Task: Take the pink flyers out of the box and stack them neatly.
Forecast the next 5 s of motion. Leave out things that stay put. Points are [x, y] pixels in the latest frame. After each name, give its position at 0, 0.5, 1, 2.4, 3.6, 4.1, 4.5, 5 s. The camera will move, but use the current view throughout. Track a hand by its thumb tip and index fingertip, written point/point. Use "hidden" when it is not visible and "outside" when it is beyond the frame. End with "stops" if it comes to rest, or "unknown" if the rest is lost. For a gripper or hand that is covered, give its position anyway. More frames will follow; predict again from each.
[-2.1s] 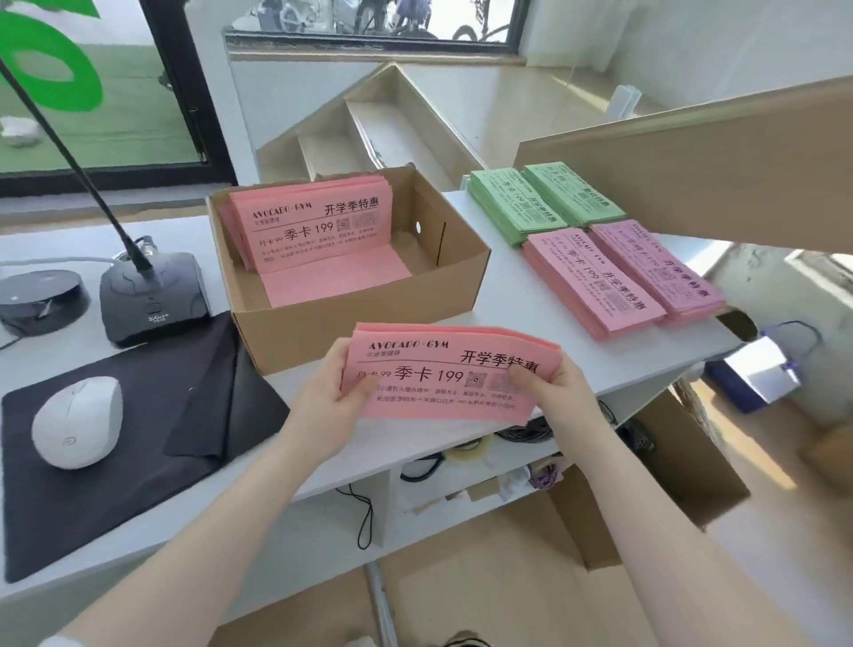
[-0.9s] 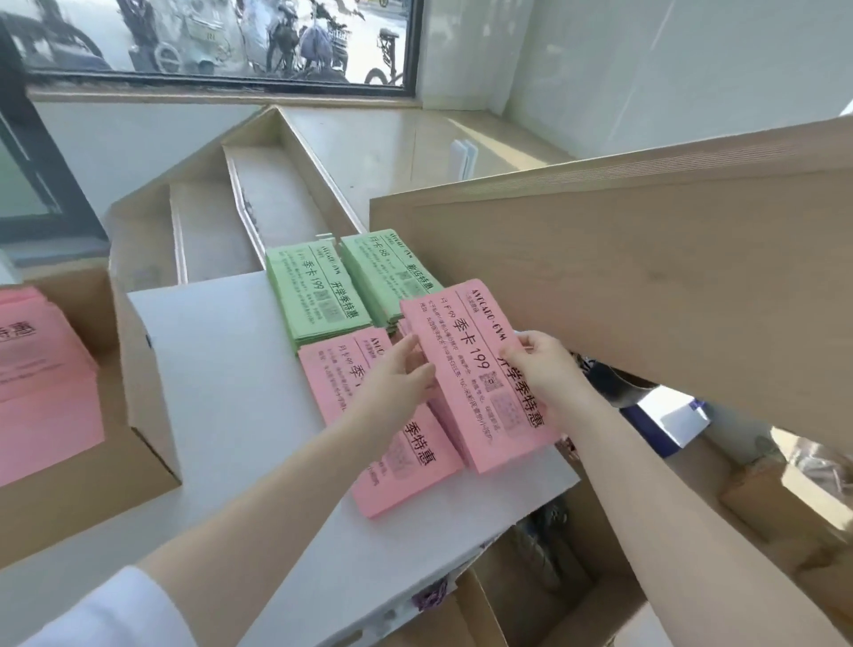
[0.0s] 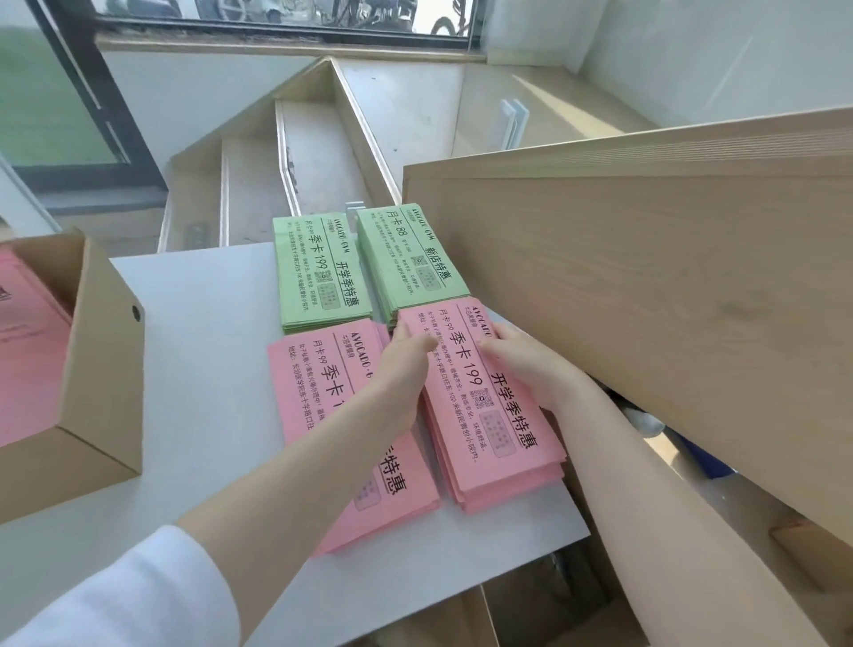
bundle of pink 季卡199 flyers: [480, 392] [470, 380] [473, 377] [515, 360] stops
thin bundle of pink 季卡199 flyers: [20, 313] [20, 313] [20, 313] [61, 336] [59, 331] [44, 331] [55, 333] [50, 342]
left hand: [434, 342]/[432, 318] [470, 421]/[434, 404] [488, 450]/[441, 376] outside outside outside outside outside
right hand: [476, 340]/[461, 330] [516, 432]/[499, 409] [518, 435]/[528, 381] [52, 434]/[22, 356] outside/[53, 278] outside outside/[12, 257] outside

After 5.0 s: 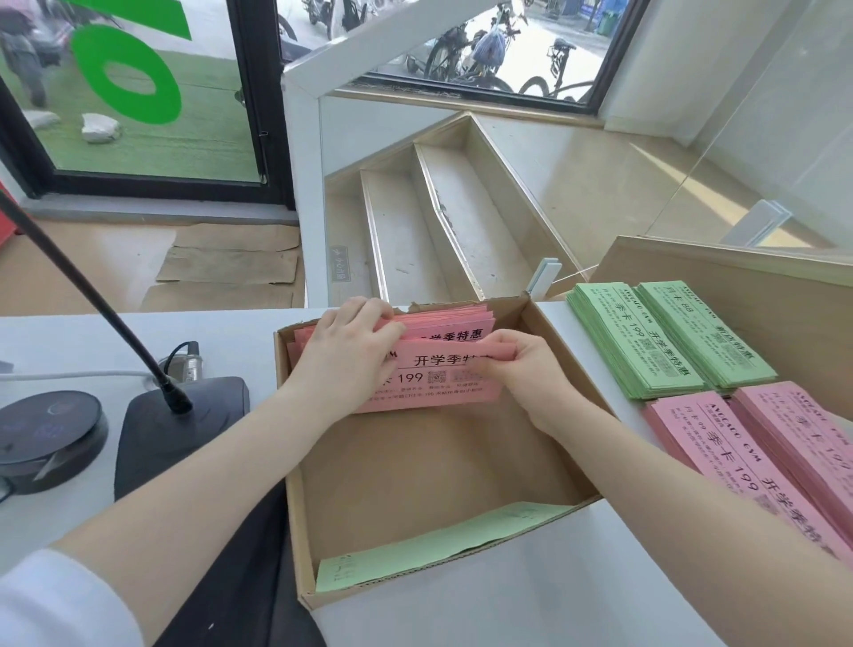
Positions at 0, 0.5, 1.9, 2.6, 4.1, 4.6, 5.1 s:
thin bundle of pink 季卡199 flyers: [416, 372] [573, 472] outside [829, 525] [746, 487] [762, 489] [757, 489]
left hand: [382, 371]/[388, 339] [449, 443]/[458, 446] outside [798, 519]/[784, 488] [724, 420]/[658, 398] [750, 501]/[693, 456] [731, 487]/[676, 443]
right hand: [467, 366]/[469, 359] [740, 480]/[673, 414] outside outside [752, 431]/[724, 418] [792, 493]/[766, 456] [785, 498]/[780, 445]

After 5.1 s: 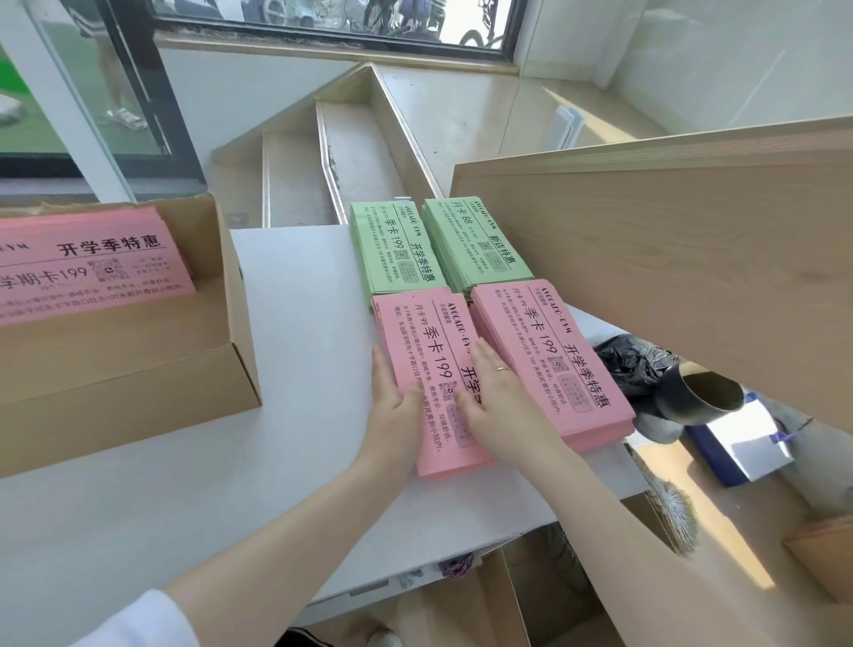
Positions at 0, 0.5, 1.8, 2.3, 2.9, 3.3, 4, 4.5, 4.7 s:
thin bundle of pink 季卡199 flyers: [437, 378] [471, 346] stops
single green flyer: hidden hidden outside [46, 257] [374, 224] [400, 244] stops
bundle of pink 学期卡199 flyers: [83, 267] [83, 267] [83, 267] [83, 267] [83, 267] [83, 267] [83, 267] [84, 270] [91, 282]
left hand: [414, 378]/[374, 341] [364, 367]/[364, 320] outside/[22, 257] outside [355, 232]/[372, 216] [386, 254]/[386, 240] [204, 178]/[221, 158] outside outside/[4, 272]
right hand: [454, 382]/[471, 332] [417, 347]/[406, 323] outside [94, 223]/[97, 236] [409, 223]/[406, 219] [427, 235]/[424, 223] [366, 228]/[370, 217] [128, 238]/[162, 238] [131, 255]/[145, 235]

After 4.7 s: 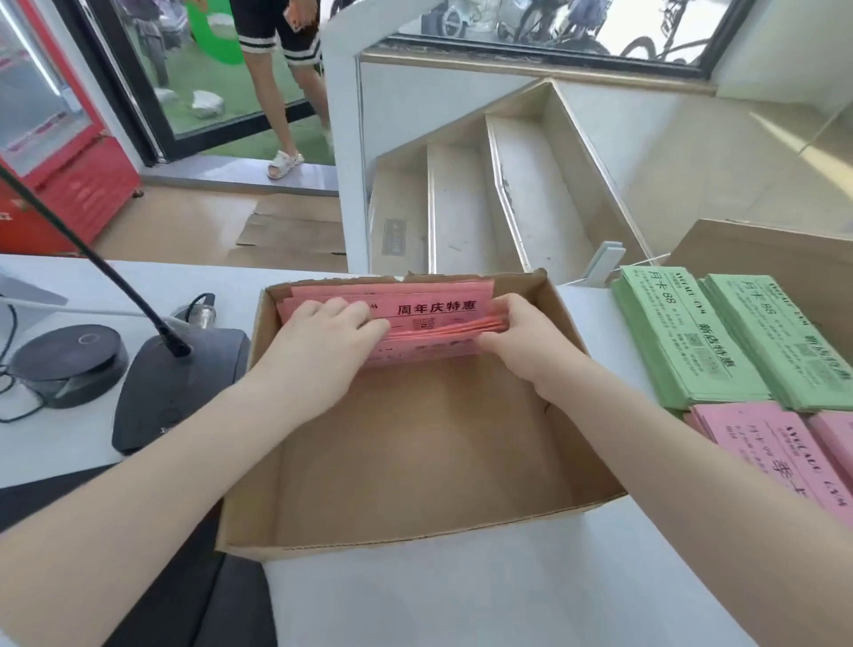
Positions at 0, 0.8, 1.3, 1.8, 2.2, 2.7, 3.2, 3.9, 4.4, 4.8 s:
bundle of pink 学期卡199 flyers: [407, 339] [410, 364] [449, 358] [531, 561] [531, 618] outside [826, 583] [759, 502] [742, 499] [769, 510]
left hand: [325, 362]/[368, 333] [329, 357]/[372, 306] [359, 328]/[339, 313] outside/[452, 630] outside outside [818, 580]/outside [754, 469]/[759, 440] [794, 452]/[700, 405] [836, 520]/[734, 437]
right hand: [472, 330]/[478, 307] [466, 359]/[466, 352] [535, 337]/[528, 314] [686, 625]/[688, 613] outside outside outside outside [814, 517]/[815, 478] [777, 419]/[752, 381]

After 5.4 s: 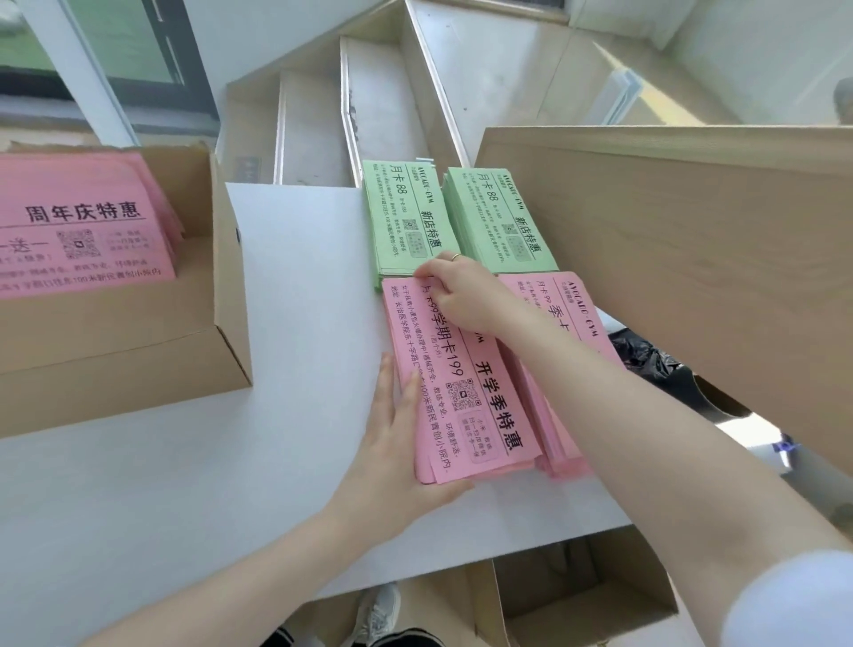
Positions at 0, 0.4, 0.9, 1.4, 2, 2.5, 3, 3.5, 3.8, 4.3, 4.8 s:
bundle of pink 季卡199 flyers: [566, 334] [566, 334] [566, 334] [566, 334] [553, 366] [584, 344] stops
bundle of pink 周年庆 anniversary flyers: [77, 237] [77, 237] [77, 237] [77, 237] [77, 237] [77, 237] [77, 237] [110, 248] [119, 249] [85, 240] [76, 337]
left hand: [484, 485]/[414, 358] [477, 498]/[402, 363] [493, 492]/[411, 360] [510, 385]/[491, 313] [554, 445]/[577, 355] [519, 369]/[516, 291] outside outside outside outside outside
right hand: [434, 283]/[414, 276] [488, 313]/[486, 285] [492, 403]/[494, 378] [586, 349]/[575, 334] [581, 366]/[586, 334] [534, 327]/[530, 298] [15, 254]/[3, 248] [122, 222]/[163, 215] [143, 244]/[153, 244] [50, 212]/[7, 194] outside

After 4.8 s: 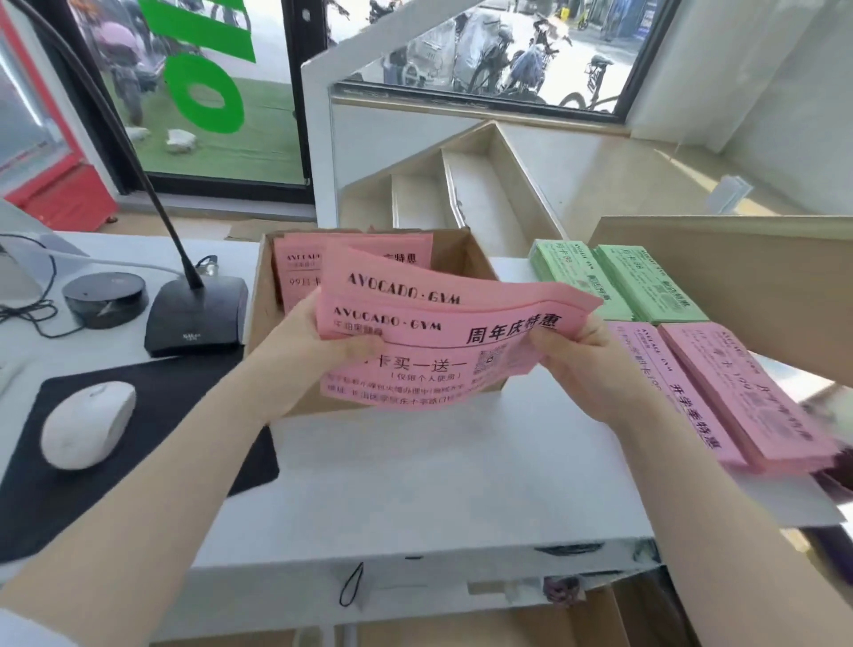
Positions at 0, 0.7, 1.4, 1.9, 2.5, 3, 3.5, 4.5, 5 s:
bundle of pink 周年庆 anniversary flyers: [446, 336] [447, 428] [447, 429] [453, 428] [555, 369] [654, 382] [655, 393] [663, 392] [686, 400]
left hand: [383, 353]/[386, 304] [385, 444]/[387, 424] [385, 439]/[381, 426] [385, 443]/[393, 422] [529, 320]/[534, 303] [635, 370]/[658, 338] [644, 335]/[609, 319] [643, 409]/[599, 371] [592, 337]/[599, 299]
right hand: [527, 329]/[506, 318] [530, 435]/[531, 422] [525, 435]/[524, 422] [534, 452]/[528, 431] [618, 379]/[609, 372] [686, 364]/[678, 358] [669, 352]/[667, 353] [698, 405]/[687, 381] [613, 324]/[600, 310]

